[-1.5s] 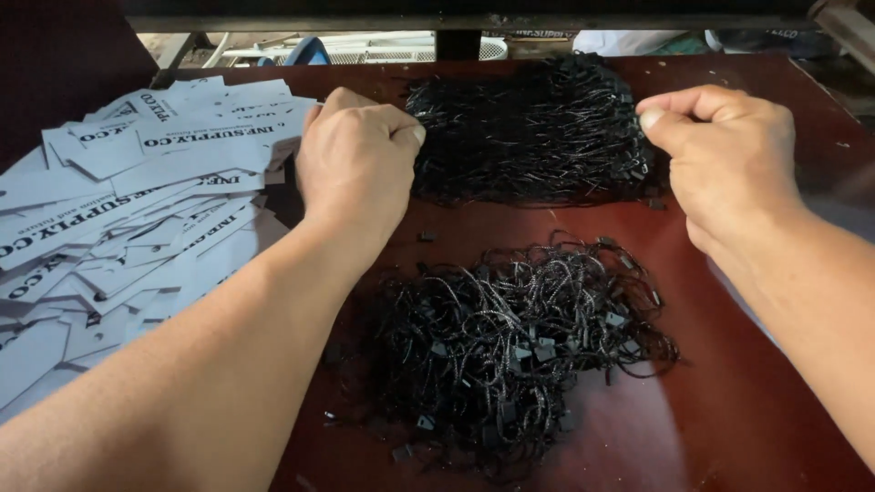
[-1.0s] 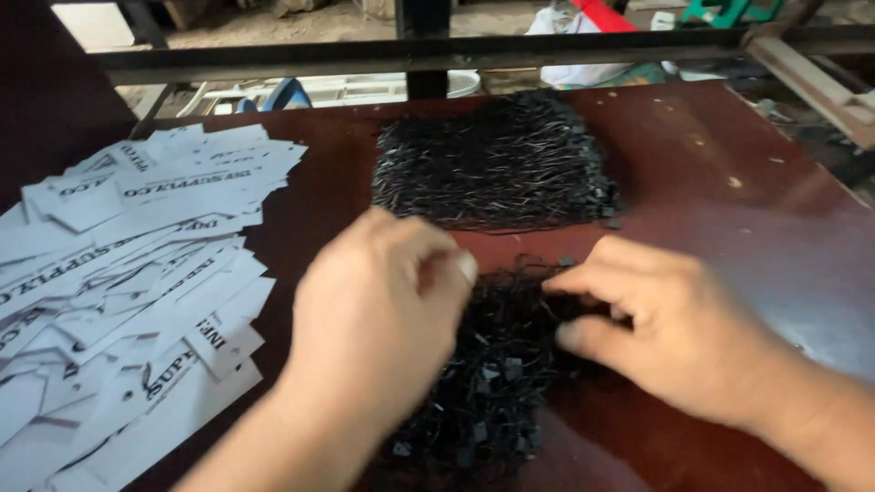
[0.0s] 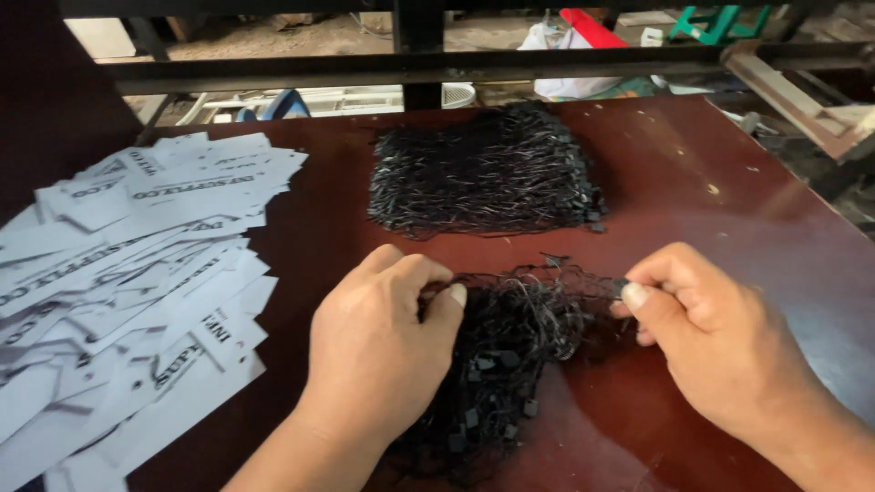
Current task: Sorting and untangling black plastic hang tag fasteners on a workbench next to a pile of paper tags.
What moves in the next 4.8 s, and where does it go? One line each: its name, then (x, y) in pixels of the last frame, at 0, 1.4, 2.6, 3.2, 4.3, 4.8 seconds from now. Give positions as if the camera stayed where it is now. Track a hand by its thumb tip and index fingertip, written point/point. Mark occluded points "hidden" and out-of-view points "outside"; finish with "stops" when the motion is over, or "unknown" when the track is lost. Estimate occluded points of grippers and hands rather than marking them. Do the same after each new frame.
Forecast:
tangled pile of black tag fasteners: (489, 355) (472, 370) stops
black string tag fastener: (588, 287) (569, 270) (541, 274) (593, 238) (535, 241) (516, 230)
left hand: (452, 288)/(450, 297) (559, 280)/(572, 245) (535, 262)/(525, 296) (567, 261)/(548, 298) (431, 265)/(425, 283) (399, 237)/(396, 258)
right hand: (639, 294)/(635, 306) (585, 273)/(600, 255) (546, 275)/(553, 271) (627, 188)/(626, 172) (626, 221)/(621, 206) (631, 218)/(620, 209)

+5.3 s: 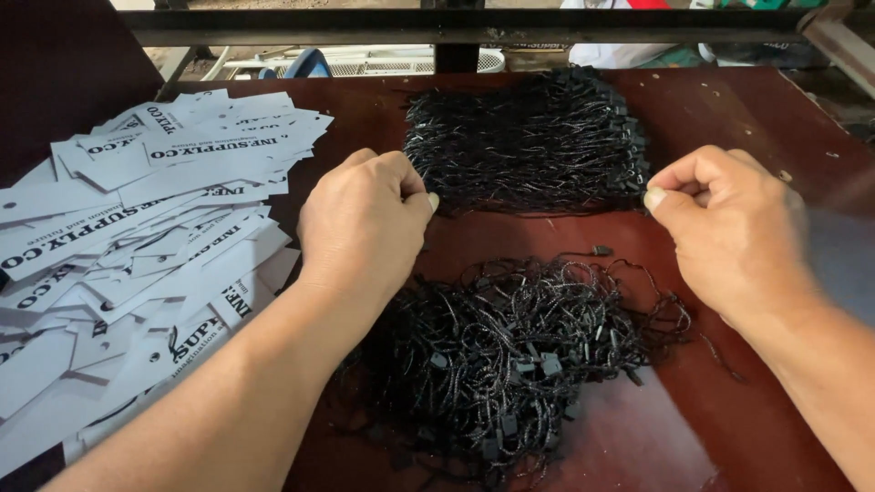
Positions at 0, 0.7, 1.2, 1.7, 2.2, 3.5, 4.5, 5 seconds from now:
tangled pile of black tag fasteners: (509, 362) (509, 362) (512, 366) (511, 366) (496, 366) (496, 366) (496, 366) (527, 364)
black string tag fastener: hidden hidden hidden (574, 261) (592, 242) (542, 165) hidden hidden
left hand: (424, 197)/(416, 216) (465, 220)/(453, 237) (487, 270)/(464, 288) (485, 269)/(462, 287) (530, 249)/(486, 187) (397, 162)/(407, 193) (436, 188)/(449, 203) (481, 276)/(454, 272)
right hand: (660, 193)/(655, 203) (628, 316)/(608, 288) (598, 241)/(585, 234) (597, 247)/(607, 261) (632, 217)/(628, 214) (684, 159)/(678, 169) (628, 242)/(620, 229) (630, 292)/(634, 303)

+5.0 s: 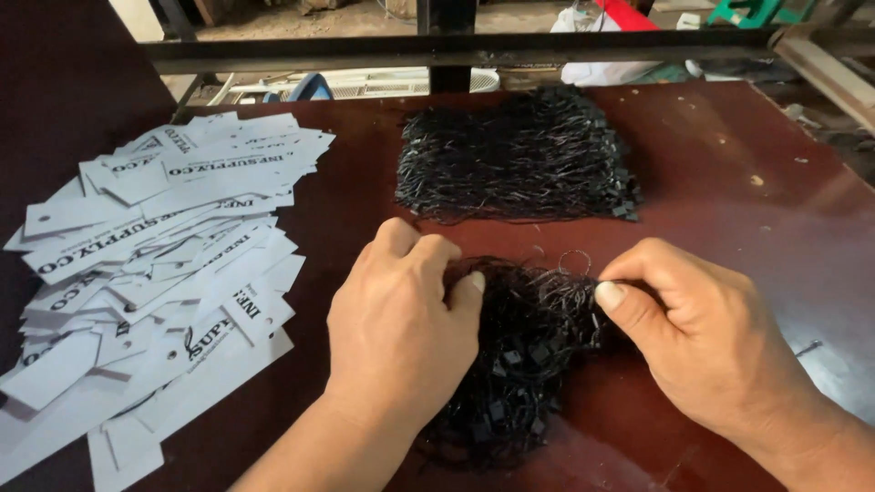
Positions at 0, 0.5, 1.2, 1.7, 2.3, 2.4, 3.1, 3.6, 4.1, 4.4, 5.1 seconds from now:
tangled pile of black tag fasteners: (513, 355) (545, 352) (544, 363) (545, 378) (550, 369) (474, 366) stops
black string tag fastener: (581, 284) (571, 283) (564, 291) (550, 305) (597, 275) (568, 264) (581, 239) (567, 231) (626, 195) (606, 226) (559, 201)
left hand: (471, 277)/(446, 274) (534, 281)/(510, 275) (539, 292)/(536, 301) (536, 303)/(532, 314) (552, 290)/(514, 215) (602, 306)/(565, 275) (603, 258)/(589, 269) (416, 281)/(441, 318) (557, 227)/(555, 266) (458, 294)/(464, 306) (452, 207)/(458, 238)
right hand: (608, 289)/(613, 299) (607, 293)/(602, 274) (586, 305)/(568, 294) (540, 317)/(564, 316) (615, 239)/(611, 241) (582, 262)/(571, 243) (598, 226)/(584, 219) (689, 191)/(673, 184) (711, 167)/(703, 160) (759, 156)/(756, 161) (668, 186)/(670, 189)

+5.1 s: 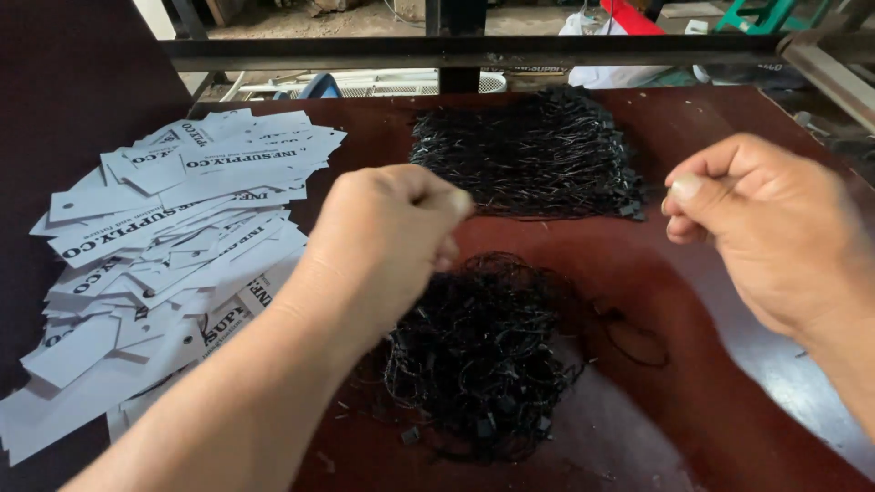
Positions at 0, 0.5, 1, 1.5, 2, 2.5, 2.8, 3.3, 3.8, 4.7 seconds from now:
tangled pile of black tag fasteners: (479, 355) (479, 355) (479, 355) (479, 355) (496, 355) (495, 352) (496, 356) (506, 341) (497, 346) (464, 332)
black string tag fastener: (569, 195) (539, 207) (531, 211) (530, 211) hidden hidden hidden hidden hidden hidden
black string tag fastener: hidden hidden hidden hidden hidden hidden hidden hidden (592, 296) (617, 273)
left hand: (465, 198)/(470, 228) (416, 206)/(417, 225) (424, 208)/(417, 226) (419, 213)/(410, 203) (497, 293)/(452, 282) (481, 288)/(447, 286) (473, 279)/(447, 279) (537, 352)/(473, 315) (466, 305)/(466, 301) (624, 290)/(578, 320)
right hand: (676, 183)/(678, 187) (662, 197)/(650, 205) (640, 199)/(634, 208) (651, 200)/(637, 209) (593, 319)/(573, 309) (603, 311)/(593, 292) (607, 302)/(595, 300) (585, 336)/(586, 323) (631, 308)/(628, 299) (630, 257)/(624, 253)

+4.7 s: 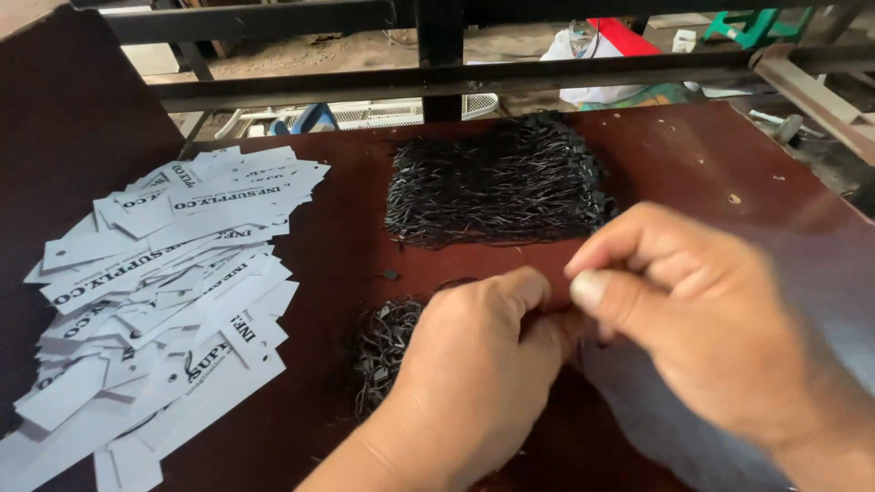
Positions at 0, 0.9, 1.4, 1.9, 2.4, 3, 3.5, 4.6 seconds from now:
tangled pile of black tag fasteners: (437, 362) (453, 379) (453, 379) (453, 379) (470, 383) (471, 379) (464, 378) (479, 379)
black string tag fastener: (571, 303) (505, 292) (506, 234) (504, 231) hidden hidden hidden hidden
black string tag fastener: hidden hidden hidden hidden hidden hidden (540, 314) (477, 286)
left hand: (580, 319)/(535, 351) (365, 276)/(364, 297) (391, 233)/(389, 250) (399, 229)/(391, 247) (471, 334)/(442, 316) (441, 332)/(428, 335) (414, 317)/(423, 306) (448, 274)/(450, 285)
right hand: (584, 287)/(578, 284) (634, 302)/(639, 307) (624, 223)/(615, 228) (617, 218)/(610, 223) (534, 370)/(518, 328) (542, 352)/(548, 354) (570, 321)/(573, 334) (509, 291)/(511, 304)

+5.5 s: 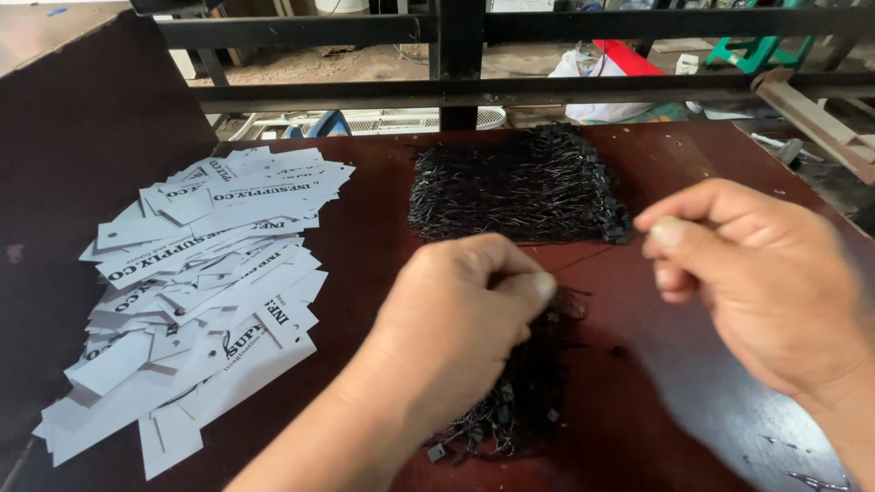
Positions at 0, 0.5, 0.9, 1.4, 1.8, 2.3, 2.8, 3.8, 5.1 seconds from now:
tangled pile of black tag fasteners: (506, 376) (506, 376) (506, 376) (506, 376) (506, 376) (502, 363) (499, 361) (497, 358) (505, 355)
black string tag fastener: (591, 256) (541, 241) (524, 220) (521, 228) hidden hidden hidden hidden hidden
left hand: (547, 281)/(545, 305) (426, 234)/(423, 263) (417, 218)/(418, 236) (423, 228)/(421, 246) (441, 222)/(434, 238) (492, 300)/(468, 318) (495, 299)/(467, 319) (506, 306)/(486, 302) (490, 316)/(485, 309)
right hand: (654, 233)/(643, 225) (657, 242)/(649, 236) (630, 215)/(623, 215) (619, 217)/(616, 222) (616, 234)/(604, 225) (552, 320)/(560, 333) (583, 318)/(612, 334) (535, 354)/(528, 350) (571, 318)/(562, 315)

